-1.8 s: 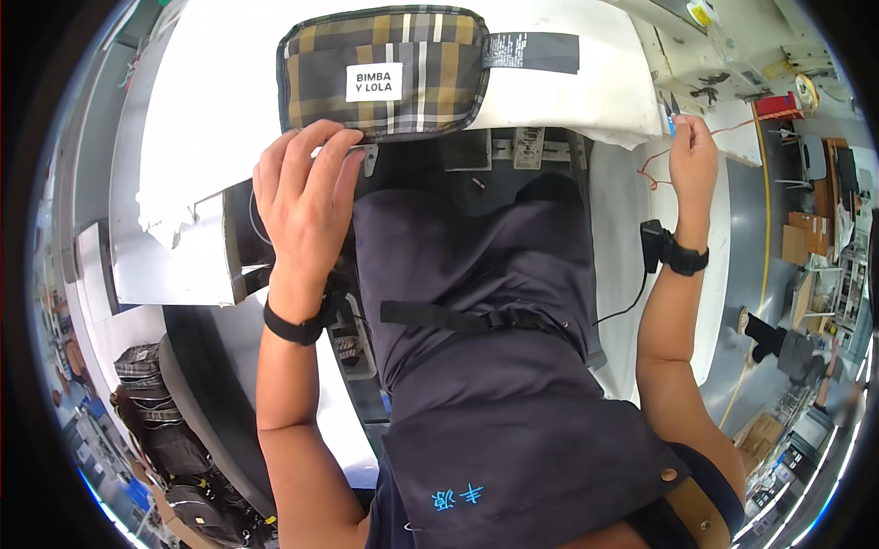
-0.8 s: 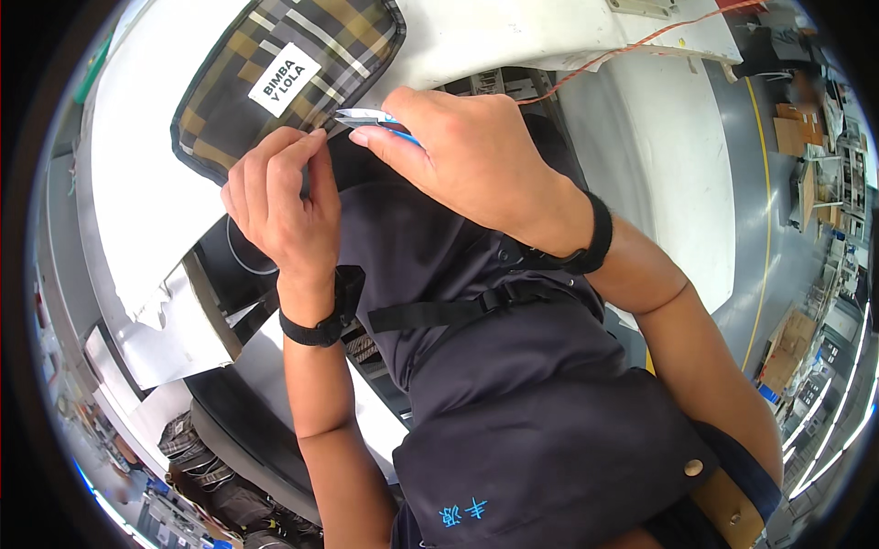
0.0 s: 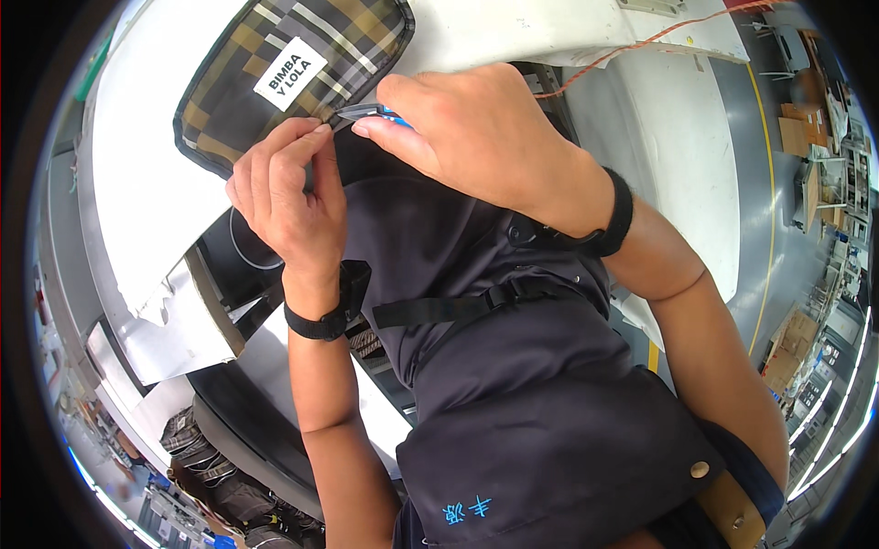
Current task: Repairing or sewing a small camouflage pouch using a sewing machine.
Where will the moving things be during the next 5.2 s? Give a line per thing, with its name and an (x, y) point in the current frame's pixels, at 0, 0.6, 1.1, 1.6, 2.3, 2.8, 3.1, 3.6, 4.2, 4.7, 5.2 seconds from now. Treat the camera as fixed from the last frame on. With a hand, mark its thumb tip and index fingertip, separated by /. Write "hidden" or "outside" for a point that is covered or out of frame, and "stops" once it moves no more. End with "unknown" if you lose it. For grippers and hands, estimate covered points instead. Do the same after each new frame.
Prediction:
plaid pouch with white label: (291, 70) (295, 66) (301, 61) (297, 44) (317, 41) (309, 47) (308, 48) (312, 56) stops
blue thread snips: (376, 113) (383, 113) (436, 69) (385, 45) (400, 76) (420, 48) (403, 68) (376, 118) (338, 118) stops
left hand: (324, 135)/(321, 131) (326, 132)/(319, 129) (336, 122)/(329, 109) (338, 114)/(329, 105) (321, 94)/(292, 118) (316, 109)/(316, 117) (309, 114)/(305, 123) (306, 119)/(313, 122) (308, 119)/(312, 123) (308, 121)/(312, 123) (303, 126)/(314, 127)
right hand: (369, 134)/(412, 117) (362, 134)/(397, 120) (393, 91)/(401, 90) (338, 76)/(348, 98) (345, 80)/(367, 123) (365, 65)/(370, 105) (352, 80)/(364, 114) (361, 128)/(393, 118) (364, 137)/(377, 127) (364, 133)/(374, 120) (348, 142)/(371, 136)

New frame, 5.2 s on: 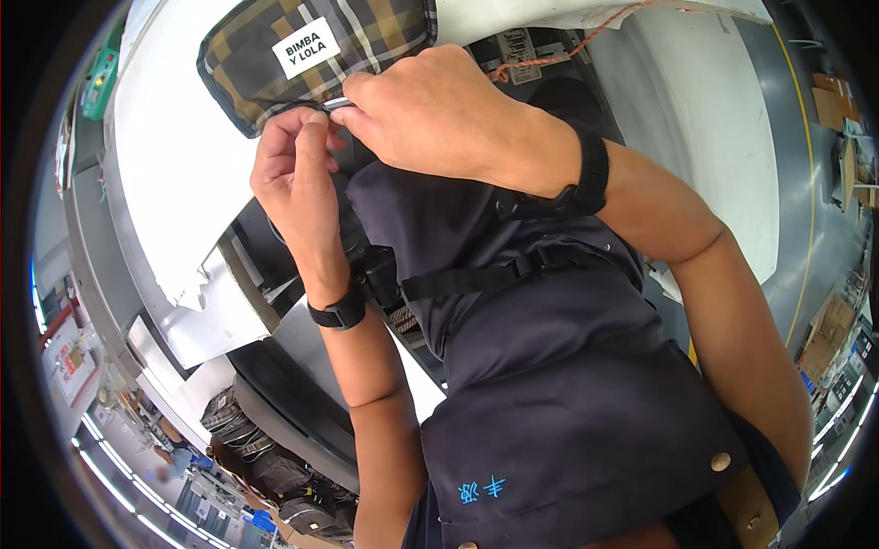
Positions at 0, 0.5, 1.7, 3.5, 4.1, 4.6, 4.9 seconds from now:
plaid pouch with white label: (316, 52) (320, 48) (324, 45) (337, 27) (396, 203) (376, 283) (457, 272)
blue thread snips: (339, 103) (339, 102) (341, 100) outside stops
plaid fabric binding strip: hidden hidden hidden hidden hidden (347, 240) (441, 214)
left hand: (312, 114)/(324, 113) (312, 113)/(323, 111) (314, 116)/(327, 114) (341, 116)/(340, 124) (372, 196)/(340, 217) (352, 255)/(343, 235) (436, 239)/(422, 223)
right hand: (357, 124)/(380, 115) (349, 124)/(377, 111) (369, 123)/(389, 118) (532, 40)/(547, 16) (432, 208)/(491, 206) (405, 233)/(386, 211) (454, 225)/(440, 220)

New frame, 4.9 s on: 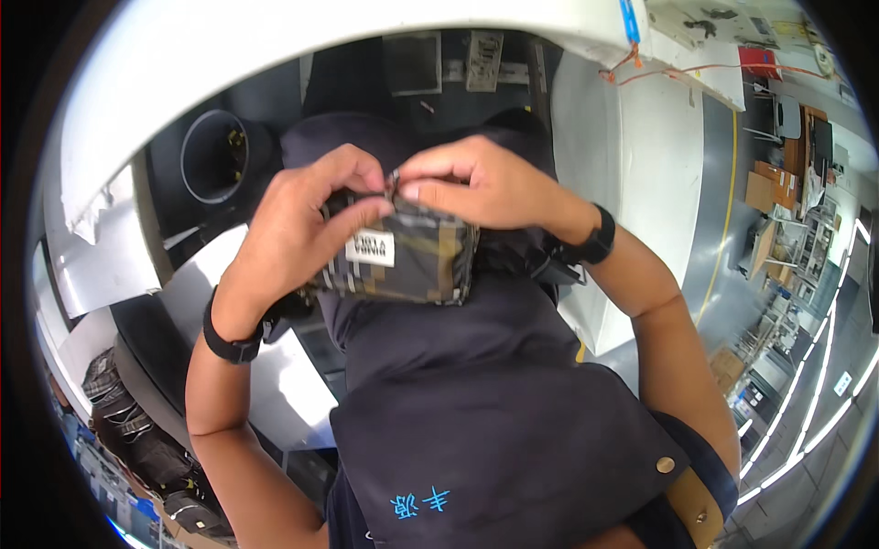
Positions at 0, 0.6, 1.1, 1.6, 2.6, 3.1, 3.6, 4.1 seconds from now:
plaid pouch with white label: (396, 251) (401, 268) (384, 302) (411, 288) (373, 224) (382, 232) (344, 242) (373, 282)
plaid fabric binding strip: (394, 184) (402, 218) (475, 230) (444, 181) (503, 163) (425, 134) (399, 123) (495, 179)
left hand: (383, 209)/(372, 188) (385, 241)/(368, 221) (346, 271)/(294, 273) (427, 262)/(405, 244) (362, 179)/(311, 191) (388, 213)/(420, 176) (351, 160)/(311, 140) (363, 219)/(299, 211)
right hand: (407, 198)/(389, 191) (411, 233)/(403, 249) (519, 236)/(549, 265) (459, 165)/(446, 216) (526, 134)/(557, 178) (459, 157)/(488, 193) (431, 120)/(441, 112) (536, 184)/(586, 184)

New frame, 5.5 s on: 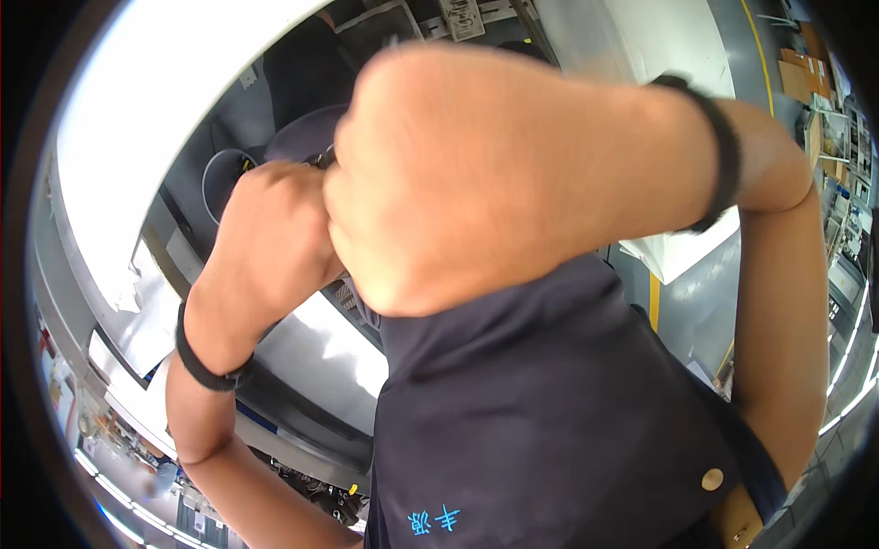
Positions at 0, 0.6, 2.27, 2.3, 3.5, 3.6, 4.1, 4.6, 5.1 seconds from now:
plaid pouch with white label: hidden (344, 225) (347, 183) (346, 180) (347, 215) (345, 215) (277, 195) outside outside
plaid fabric binding strip: (324, 159) (421, 88) (452, 54) (442, 49) (395, 55) (412, 80) (595, 107) (493, 82) (312, 126)
left hand: (337, 219)/(308, 225) (338, 207)/(358, 119) (270, 160)/(266, 174) (265, 158)/(266, 177) (340, 175)/(321, 154) (346, 172)/(317, 155) (236, 172)/(235, 197) (142, 109)/(93, 109) (233, 199)/(256, 259)
right hand: (431, 180)/(456, 146) (448, 87)/(490, 164) (519, 48)/(558, 49) (515, 43)/(558, 46) (487, 29)/(542, 18) (488, 61)/(538, 44) (590, 71)/(620, 89) (515, 82)/(494, 63) (393, 81)/(325, 85)

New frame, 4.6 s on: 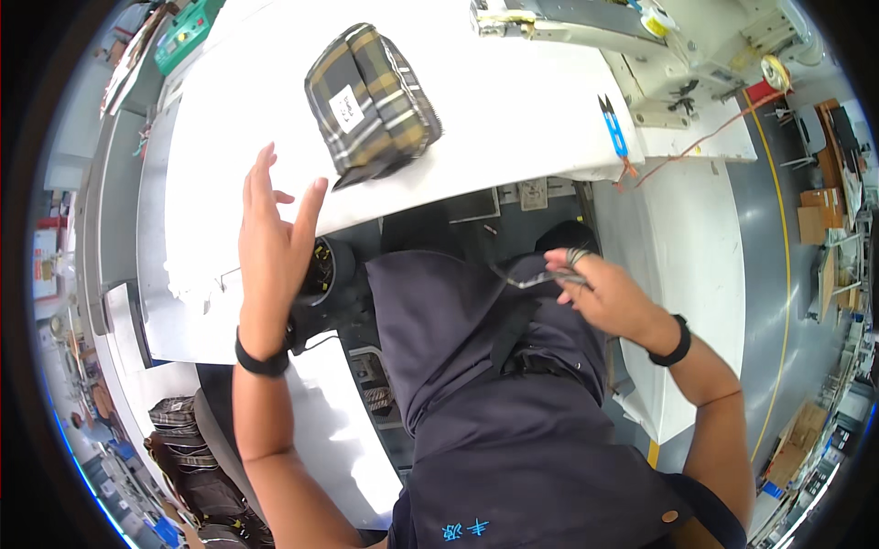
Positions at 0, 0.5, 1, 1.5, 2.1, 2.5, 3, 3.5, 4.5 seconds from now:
plaid pouch with white label: (371, 106) (371, 106) (371, 106) (371, 106) (371, 106) (371, 106) (356, 107) (423, 288) (462, 299)
plaid fabric binding strip: (549, 276) (439, 280) (437, 273) hidden hidden hidden hidden hidden hidden
left hand: (315, 187)/(270, 147) (354, 294)/(353, 343) (455, 283)/(462, 274) (306, 243)/(309, 239) (295, 264)/(288, 266) (328, 253)/(327, 252) (339, 264)/(304, 230) (361, 266)/(355, 211) (389, 247)/(421, 249)
right hand: (563, 279)/(553, 261) (504, 280)/(459, 260) (440, 323)/(429, 329) (476, 267)/(455, 271) (483, 290)/(469, 304) (496, 199)/(486, 182) (397, 151)/(389, 136) (492, 233)/(470, 243) (521, 253)/(500, 255)

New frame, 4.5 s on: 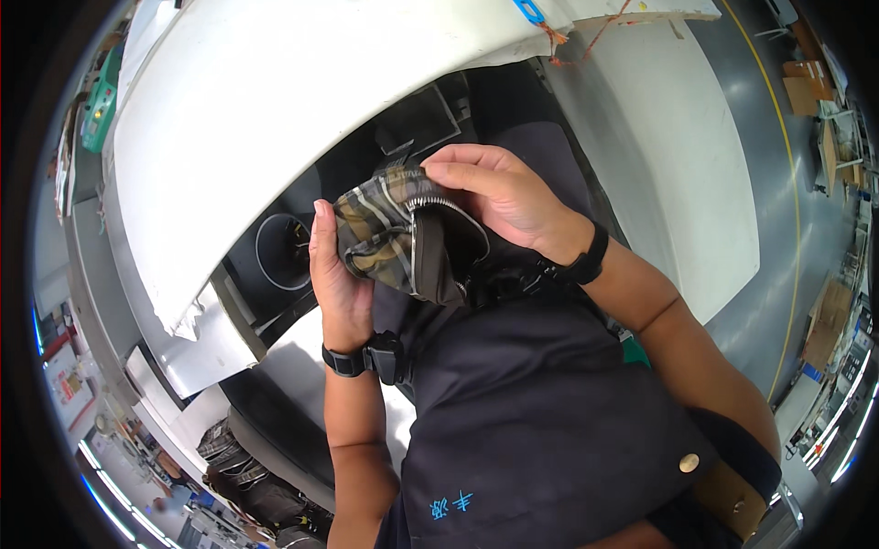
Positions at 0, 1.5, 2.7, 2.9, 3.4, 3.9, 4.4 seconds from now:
plaid pouch with white label: (409, 233) (341, 224) (356, 220) (362, 222) (398, 231) (407, 230) (385, 237)
left hand: (313, 208)/(348, 197) (276, 244)/(289, 230) (323, 204)/(305, 159) (319, 207)/(308, 162) (321, 210)/(316, 168) (328, 204)/(323, 166) (301, 221)/(301, 184)
right hand: (438, 164)/(416, 175) (347, 131)/(320, 142) (345, 195)/(350, 191) (363, 207)/(369, 200) (370, 178)/(379, 190) (374, 176)/(378, 191) (421, 208)/(417, 200)

